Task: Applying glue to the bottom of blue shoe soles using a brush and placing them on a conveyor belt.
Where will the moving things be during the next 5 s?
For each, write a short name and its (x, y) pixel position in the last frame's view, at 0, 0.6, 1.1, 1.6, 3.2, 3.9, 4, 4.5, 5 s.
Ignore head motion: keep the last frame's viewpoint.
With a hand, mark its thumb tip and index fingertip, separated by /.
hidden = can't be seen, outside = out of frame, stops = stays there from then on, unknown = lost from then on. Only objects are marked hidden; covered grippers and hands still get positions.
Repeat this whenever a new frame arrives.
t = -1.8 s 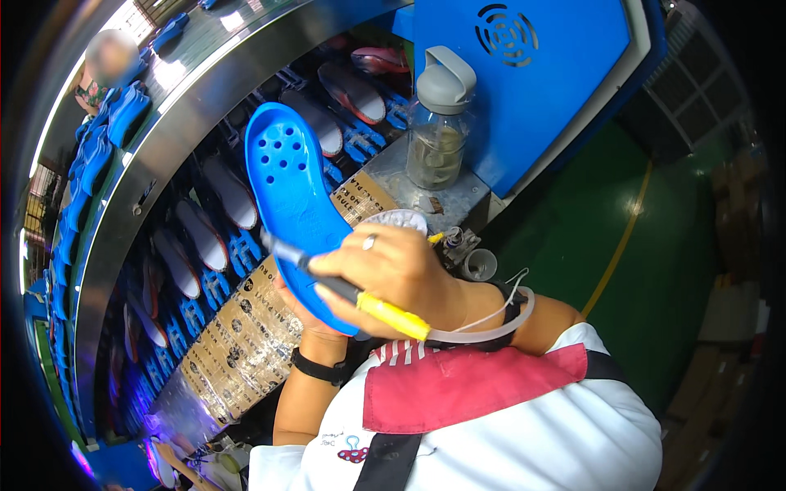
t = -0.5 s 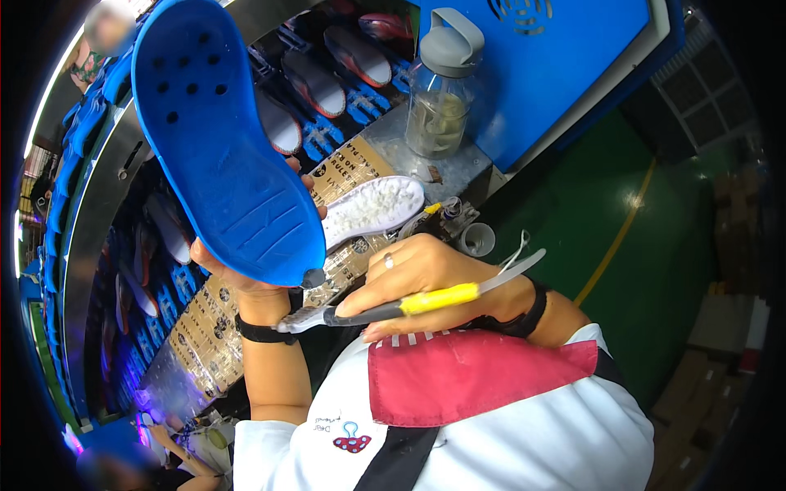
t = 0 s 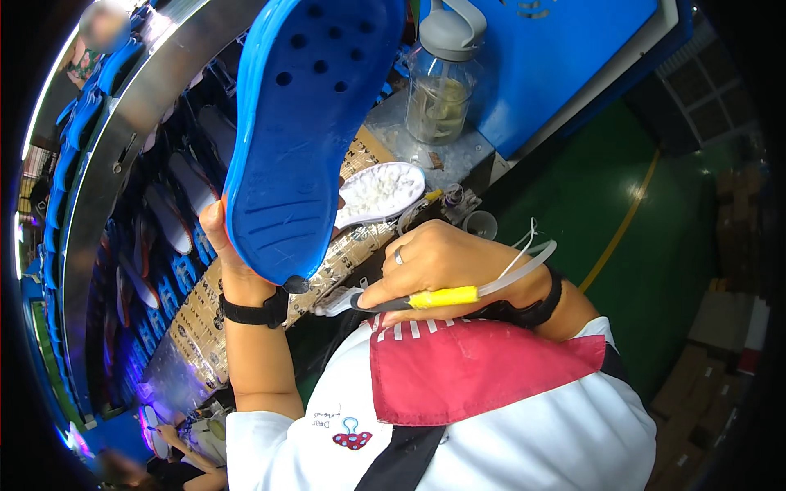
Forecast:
glue brush with yellow and black handle: (399, 302) (385, 312) (400, 298) (422, 217) (472, 195) (440, 211) (414, 199) (347, 263) (314, 321)
blue shoe sole with orange trim: (305, 141) (376, 209) (351, 229) (342, 210) outside stops
blue shoe sole with orange trim: hidden hidden hidden hidden (121, 101) (269, 149) (301, 168) (291, 195) (234, 196)
left hand: (201, 197)/(297, 149) (291, 183)/(334, 181) (286, 194)/(322, 200) (268, 213)/(315, 207) (68, 192)/(76, 163) (251, 195)/(313, 156) (287, 207)/(342, 177) (289, 241)/(338, 208) (233, 262)/(289, 204)
right hand: (384, 322)/(364, 302) (378, 321)/(356, 314) (389, 311)/(369, 299) (399, 230)/(396, 203) (453, 207)/(453, 177) (412, 211)/(418, 182) (382, 198)/(385, 170) (314, 273)/(303, 251) (300, 318)/(283, 301)

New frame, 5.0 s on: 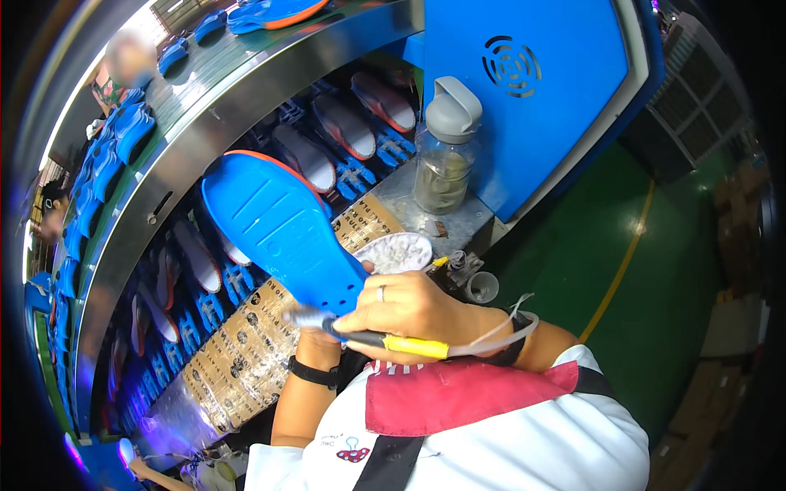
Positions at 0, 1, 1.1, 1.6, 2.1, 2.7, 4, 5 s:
glue brush with yellow and black handle: (371, 338) (390, 359) (384, 349) (399, 366) (398, 355) (415, 315) (324, 375) (353, 390)
blue shoe sole with orange trim: (289, 239) (289, 228) (319, 230) (369, 284) (352, 300) (269, 273) (300, 263) (215, 275)
left hand: (286, 296)/(335, 250) (264, 268)/(307, 247) (275, 263)/(312, 251) (331, 281)/(345, 290) (313, 297)/(326, 308) (261, 299)/(290, 274) (264, 326)/(312, 263) (195, 344)/(227, 249)
right hand: (358, 336)/(348, 320) (376, 372)/(358, 353) (378, 371)/(362, 354) (389, 381)/(371, 370) (394, 369)/(377, 355) (400, 335)/(387, 310) (320, 356)/(308, 343) (344, 408)/(321, 387)

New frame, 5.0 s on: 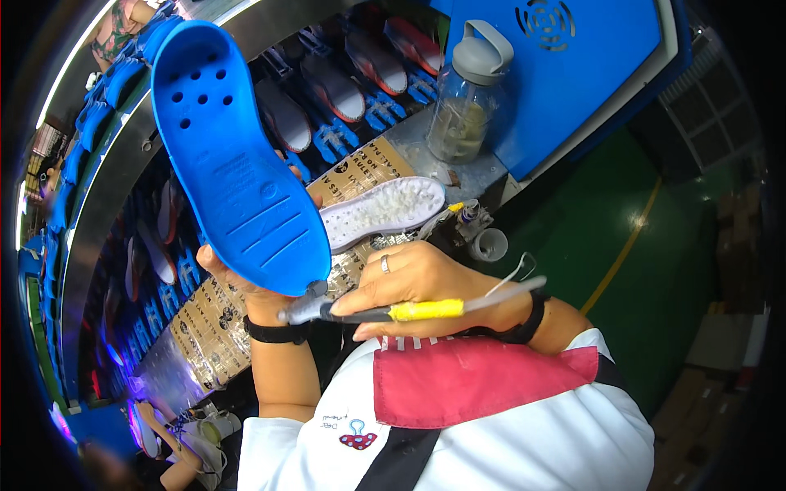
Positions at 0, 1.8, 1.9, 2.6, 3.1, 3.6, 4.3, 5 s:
glue brush with yellow and black handle: (378, 313) (408, 306) (405, 276) (519, 220) (509, 224) (496, 211) (472, 191) (394, 298)
blue shoe sole with orange trim: (236, 172) (342, 242) (350, 238) outside outside stops
blue shoe sole with orange trim: hidden hidden hidden hidden (162, 24) (166, 61) (298, 138) (302, 178)
left hand: (199, 255)/(248, 155) (278, 218)/(315, 220) (279, 227)/(322, 221) outside (171, 24)/(145, 29) (117, 123)/(141, 83) (274, 178)/(351, 156) (292, 243)/(341, 205)
right hand: (365, 335)/(343, 308) (395, 322)/(383, 305) (394, 294)/(382, 268) (495, 233)/(502, 200) (493, 236)/(498, 206) (477, 224)/(480, 193) (444, 197)/(456, 166) (368, 284)/(360, 261)

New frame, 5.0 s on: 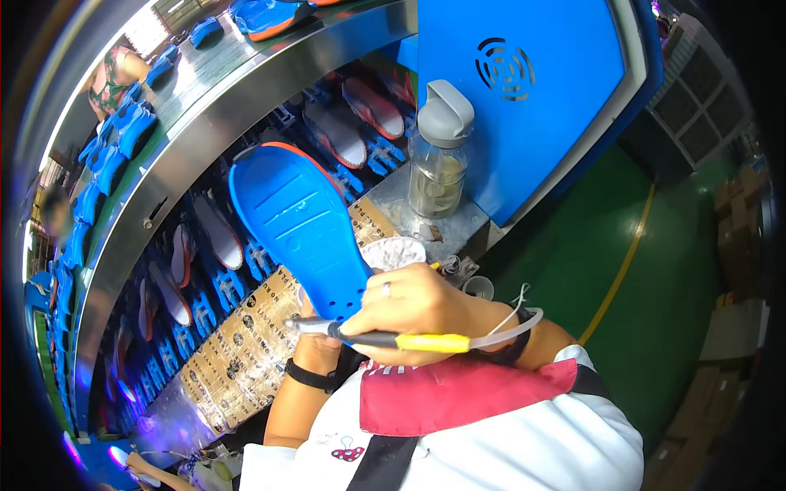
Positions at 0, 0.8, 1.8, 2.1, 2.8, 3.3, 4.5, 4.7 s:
glue brush with yellow and black handle: (383, 338) (379, 334) (381, 363) (386, 359) (410, 317) (374, 316) (333, 381) (331, 391)
blue shoe sole with orange trim: (305, 239) (237, 236) (367, 293) (356, 303) (306, 287) (321, 281) (249, 257) (239, 249)
left hand: (300, 296)/(340, 260) (239, 283)/(299, 234) (334, 286)/(346, 293) (324, 295)/(332, 308) (260, 302)/(301, 281) (273, 318)/(315, 281) (223, 330)/(270, 247) (217, 329)/(251, 242)
right hand: (363, 328)/(354, 311) (362, 361)/(346, 332) (379, 380)/(363, 365) (380, 374)/(368, 360) (397, 338)/(388, 315) (353, 312)/(353, 299) (313, 388)/(298, 369) (318, 400)/(297, 380)

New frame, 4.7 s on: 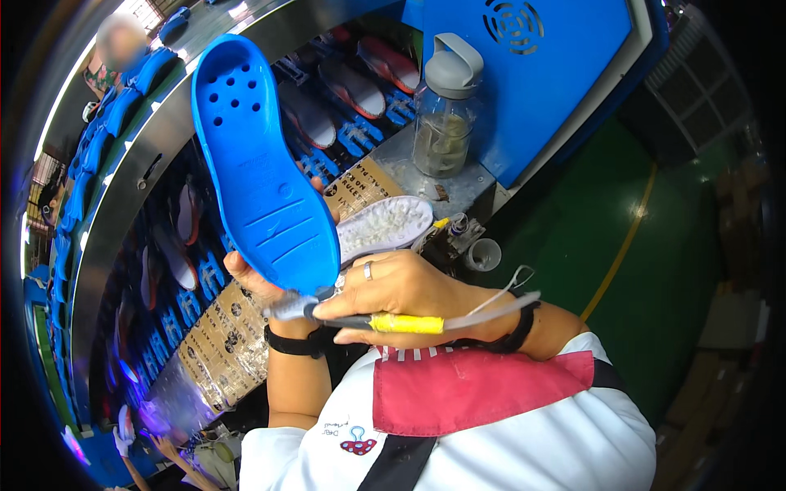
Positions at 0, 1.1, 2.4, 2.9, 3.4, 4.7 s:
glue brush with yellow and black handle: (361, 320) (394, 331) (396, 303) (423, 295) (523, 269) (505, 253)
blue shoe sole with orange trim: (262, 172) (359, 194) (352, 266) (322, 214) outside outside
left hand: (232, 257)/(273, 170) (252, 234)/(309, 190) (267, 255)/(311, 242) (252, 236)/(297, 200) (186, 18)/(217, 17) (163, 135)/(213, 73)
right hand: (345, 335)/(324, 307) (386, 339)/(367, 330) (382, 325)/(372, 302) (409, 308)/(402, 282) (499, 280)/(506, 251) (485, 258)/(487, 233)

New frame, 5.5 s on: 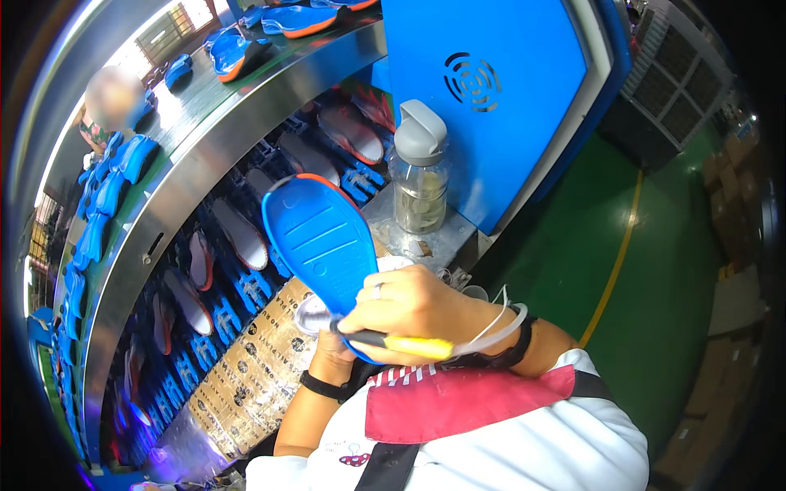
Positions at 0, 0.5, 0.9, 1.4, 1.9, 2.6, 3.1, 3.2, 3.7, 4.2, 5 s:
glue brush with yellow and black handle: (375, 338) (376, 323) (357, 338) (370, 354) (373, 362) (388, 336) (401, 318) (398, 316) (345, 322) (315, 351) (327, 366)
blue shoe sole with orange trim: (327, 258) (289, 257) (240, 264) (282, 240) (348, 295) (328, 308) (298, 321) (311, 327) (295, 300) (281, 278) (225, 282)
left hand: (332, 313)/(360, 281) (284, 302)/(335, 267) (249, 303)/(299, 256) (259, 291)/(300, 265) (315, 294)/(332, 304) (292, 315)/(310, 321) (256, 331)/(289, 303) (266, 335)/(305, 309) (257, 334)/(296, 293) (264, 338)/(288, 291) (213, 343)/(247, 271)
right hand: (363, 342)/(348, 326) (353, 328)/(345, 311) (344, 358)/(328, 335) (358, 367)/(341, 352) (370, 373)/(353, 367) (382, 353)/(365, 339) (393, 336)/(380, 314) (391, 332)/(380, 311) (327, 330)/(324, 312) (302, 350)/(289, 332) (316, 390)/(295, 368)

